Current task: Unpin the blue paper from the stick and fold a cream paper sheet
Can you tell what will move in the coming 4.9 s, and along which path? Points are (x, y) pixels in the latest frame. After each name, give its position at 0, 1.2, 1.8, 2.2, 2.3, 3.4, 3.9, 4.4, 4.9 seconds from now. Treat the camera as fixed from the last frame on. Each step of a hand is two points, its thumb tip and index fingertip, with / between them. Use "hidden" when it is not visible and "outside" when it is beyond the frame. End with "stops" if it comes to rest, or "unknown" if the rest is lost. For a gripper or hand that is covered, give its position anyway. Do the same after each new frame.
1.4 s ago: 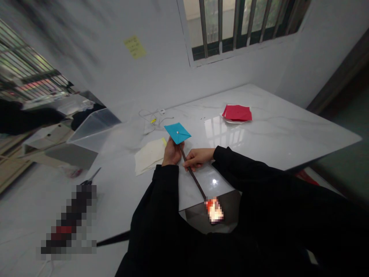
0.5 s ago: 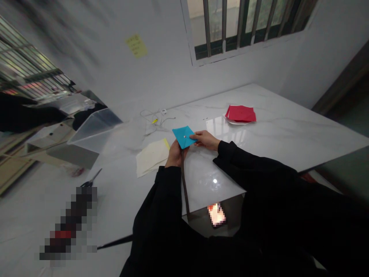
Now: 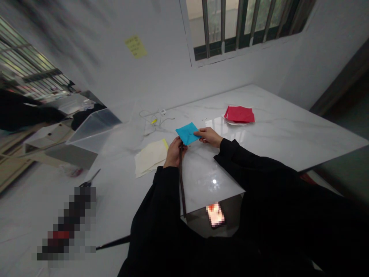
left hand: (184, 137)/(182, 136) (185, 135)/(181, 141) (185, 136)/(182, 140) (185, 137)/(182, 140) (185, 136)/(182, 140) (189, 139)/(187, 140) (182, 137)/(183, 143) (189, 145)/(187, 144) (192, 141)/(188, 146)
right hand: (193, 133)/(197, 136) (208, 165)/(208, 164) (217, 153)/(214, 153) (209, 142)/(208, 144) (208, 137)/(207, 138) (202, 134)/(202, 129) (206, 137)/(197, 135) (203, 134)/(198, 128) (202, 131)/(200, 127)

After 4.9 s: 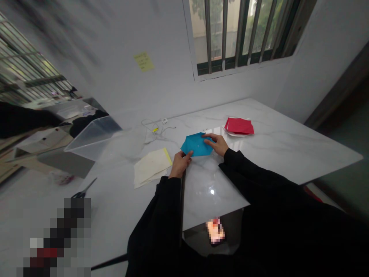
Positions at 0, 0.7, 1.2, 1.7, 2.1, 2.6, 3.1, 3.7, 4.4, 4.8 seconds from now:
blue paper: (197, 145) (197, 143) (201, 143) (206, 147) (244, 95) (233, 125) (239, 124) stops
cream paper sheet: (151, 166) (151, 166) (151, 166) (151, 166) (151, 166) (151, 166) (151, 166) (151, 164) (153, 138) (185, 148)
right hand: (204, 141)/(202, 137) (207, 143)/(204, 139) (211, 139)/(208, 136) (210, 142)/(209, 142) (251, 110)/(247, 100) (231, 131)/(231, 126) (191, 176)/(186, 177) (193, 157)/(188, 157) (195, 145)/(193, 148) (194, 142)/(192, 146)

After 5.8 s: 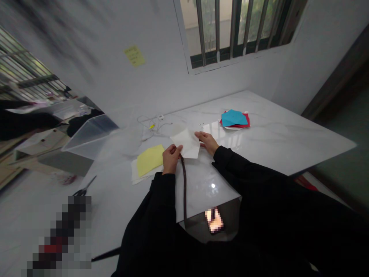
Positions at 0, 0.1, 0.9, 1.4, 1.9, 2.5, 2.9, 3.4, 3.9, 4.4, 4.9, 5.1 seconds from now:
cream paper sheet: (187, 143) (187, 144) (189, 146) (190, 146) (191, 146) (193, 135) (190, 137) (186, 139) (186, 139) (187, 138) stops
left hand: (183, 145)/(181, 148) (183, 146)/(181, 147) (185, 146)/(183, 152) (187, 147)/(185, 152) (188, 148)/(186, 153) (191, 150)/(191, 146) (190, 148)/(184, 142) (185, 146)/(176, 138) (185, 146)/(181, 143) (186, 146)/(183, 144) (184, 144)/(184, 148) (183, 143)/(183, 151)
right hand: (195, 132)/(194, 137) (199, 127)/(195, 138) (190, 145)/(191, 146) (189, 146)/(190, 144) (189, 147)/(191, 148) (191, 139)/(192, 140) (189, 142)/(191, 144) (190, 142)/(193, 147) (189, 143)/(197, 147) (189, 147)/(190, 148) (190, 144)/(192, 147) (190, 142)/(192, 145)

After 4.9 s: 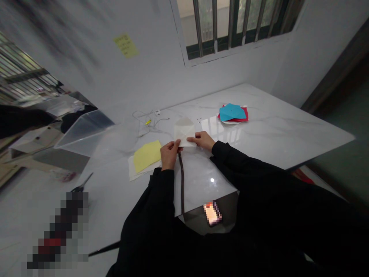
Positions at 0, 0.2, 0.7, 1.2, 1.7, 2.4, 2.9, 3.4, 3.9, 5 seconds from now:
cream paper sheet: (184, 132) (185, 132) (188, 129) (187, 133) (183, 136) (183, 139) (186, 139) (189, 142) (187, 140) (185, 140)
left hand: (180, 139)/(181, 144) (179, 139)/(180, 147) (178, 137)/(181, 143) (184, 140)/(183, 139) (179, 140)/(179, 139) (183, 141)/(181, 141) (183, 142)/(182, 141) (187, 143)/(186, 142) (185, 142)/(184, 140) (184, 141)/(183, 141)
right hand: (186, 139)/(189, 142) (187, 138)/(189, 141) (188, 134)/(190, 136) (184, 141)/(185, 141) (198, 121)/(194, 130) (187, 137)/(189, 140) (190, 130)/(190, 136) (191, 129)/(192, 135) (188, 135)/(190, 140) (187, 139)/(189, 142)

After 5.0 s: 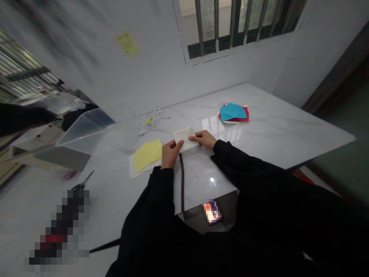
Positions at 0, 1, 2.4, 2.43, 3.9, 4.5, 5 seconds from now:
right hand: (187, 138)/(189, 141) (187, 139)/(188, 141) (189, 131)/(192, 140) (189, 131)/(192, 140) (186, 135)/(191, 142) (190, 131)/(192, 136) (190, 130)/(193, 136)

